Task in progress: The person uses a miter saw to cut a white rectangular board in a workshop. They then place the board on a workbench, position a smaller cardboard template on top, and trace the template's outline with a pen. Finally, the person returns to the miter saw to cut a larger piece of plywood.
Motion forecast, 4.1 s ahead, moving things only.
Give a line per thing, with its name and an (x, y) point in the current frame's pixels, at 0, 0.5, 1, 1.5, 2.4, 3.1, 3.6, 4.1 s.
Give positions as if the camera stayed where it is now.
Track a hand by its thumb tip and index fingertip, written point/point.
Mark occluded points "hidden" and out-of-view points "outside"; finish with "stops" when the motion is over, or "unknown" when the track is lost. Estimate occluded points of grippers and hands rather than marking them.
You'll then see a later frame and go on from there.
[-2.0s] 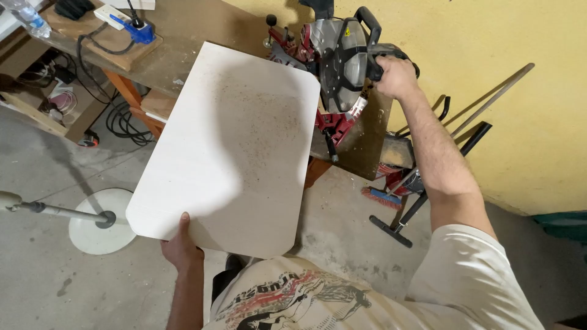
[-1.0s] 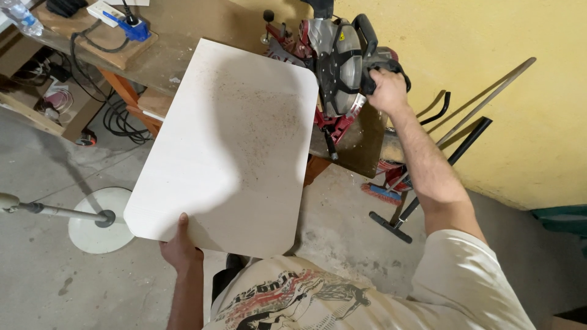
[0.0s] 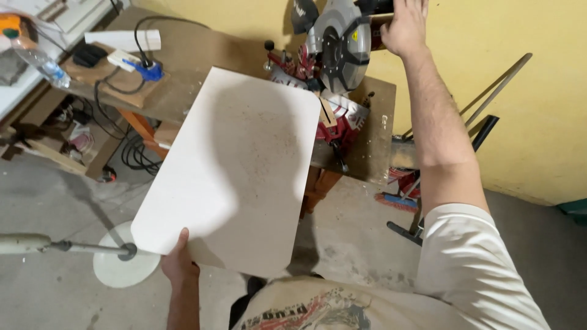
white rectangular board: (236, 172) (228, 169) (217, 170) (211, 167) (218, 161) (215, 150) (213, 147) (220, 156)
left hand: (186, 228)/(172, 234) (154, 222)/(156, 227) (133, 210)/(131, 229) (113, 144)/(107, 161) (128, 112)/(129, 128) (151, 187)/(154, 190) (141, 173)/(142, 175) (142, 179)/(143, 178)
right hand: (389, 23)/outside (369, 79)/(368, 78) (299, 138)/(292, 138) (283, 202)/(293, 190) (216, 208)/(211, 208) (206, 197)/(191, 195) (331, 160)/(352, 165) (355, 170)/(365, 179)

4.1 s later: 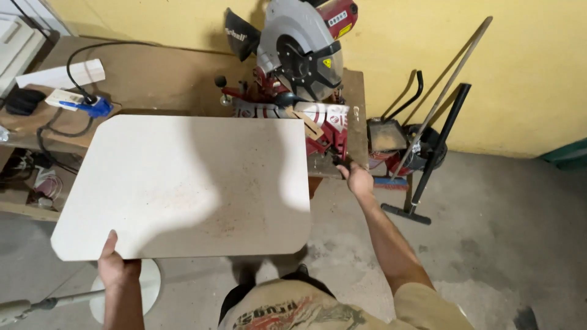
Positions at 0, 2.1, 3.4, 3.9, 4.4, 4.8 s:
white rectangular board: (194, 185) (200, 160) (196, 159) stops
red and silver miter saw: (298, 66) hidden (313, 83) stops
left hand: (114, 232)/(116, 228) (142, 243)/(135, 219) (130, 233)/(128, 219) (130, 207)/(136, 200) (158, 221)/(167, 219) (170, 228)/(175, 224)

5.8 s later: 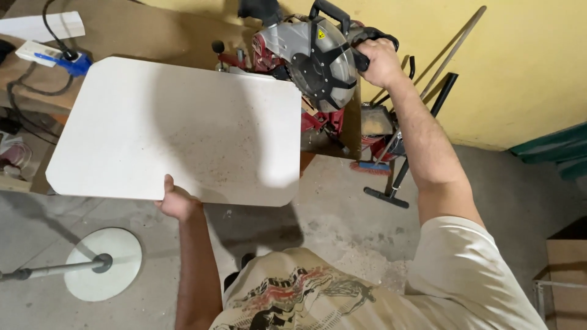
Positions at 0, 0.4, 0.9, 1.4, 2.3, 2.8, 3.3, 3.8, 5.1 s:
red and silver miter saw: (314, 67) (315, 63) (315, 63) (312, 66) (311, 70) (311, 73) (314, 61) (306, 36) (304, 38)
left hand: (158, 183)/(154, 201) (150, 199)/(162, 174) (159, 185)/(153, 200) (153, 198)/(161, 191) (165, 179)/(151, 205) (169, 185)/(152, 195) (155, 187)/(150, 202) (159, 177)/(152, 201) (154, 180)/(140, 206)
right hand: (356, 64)/(355, 60) (358, 52)/(355, 52) (354, 54)/(351, 49) (353, 57)/(352, 57) (360, 73)/(352, 64) (359, 88)/(354, 78) (357, 45)/(355, 37) outside (395, 188)/(401, 193)

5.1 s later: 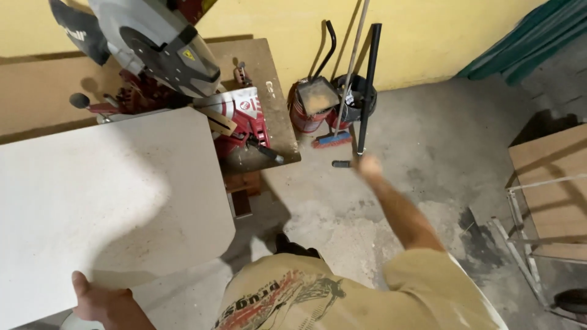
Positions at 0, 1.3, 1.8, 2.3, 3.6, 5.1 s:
white rectangular board: (96, 209) (102, 230) (116, 226) (118, 223) (124, 222) (129, 223)
red and silver miter saw: (167, 62) (167, 62) (167, 62) (188, 56) (207, 80) (202, 76)
left hand: (73, 274)/(74, 302) outside outside outside outside outside
right hand: (350, 165)/(358, 168) (234, 211)/(237, 208) (225, 39)/(221, 21) (214, 4)/(208, 2) (251, 77)/(240, 59) (242, 59)/(242, 54)

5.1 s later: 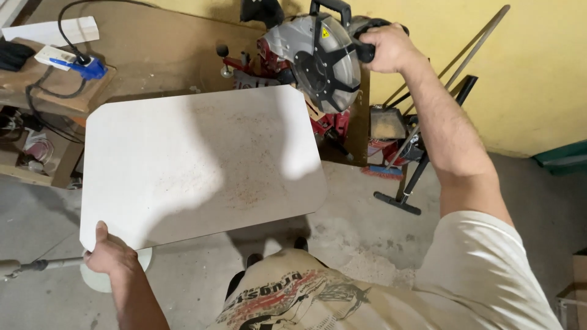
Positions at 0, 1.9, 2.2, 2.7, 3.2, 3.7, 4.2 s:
red and silver miter saw: (318, 67) (315, 78) (314, 76) (316, 68) (315, 72) (313, 79) (317, 62)
right hand: (362, 63)/(363, 59) (355, 94)/(354, 85) (358, 89)/(356, 80) (359, 72)/(357, 60) (357, 83)/(353, 64) (354, 93)/(352, 88) (358, 37)/(357, 40)

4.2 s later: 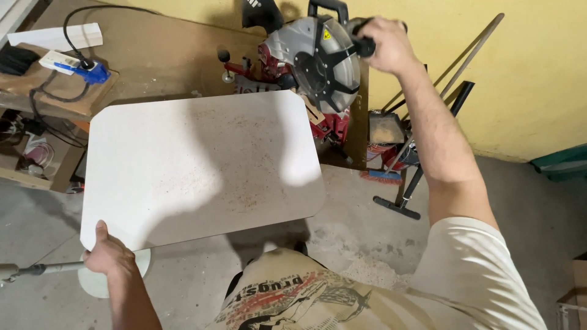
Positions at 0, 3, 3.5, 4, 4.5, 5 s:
white rectangular board: (203, 169) (205, 149) (200, 149) stops
red and silver miter saw: (317, 68) hidden (322, 80) stops
left hand: (112, 274)/(114, 231) (151, 179)/(141, 194) (154, 176)/(148, 179) (154, 177)/(146, 179) (152, 204)/(155, 178) (156, 201)/(152, 179)

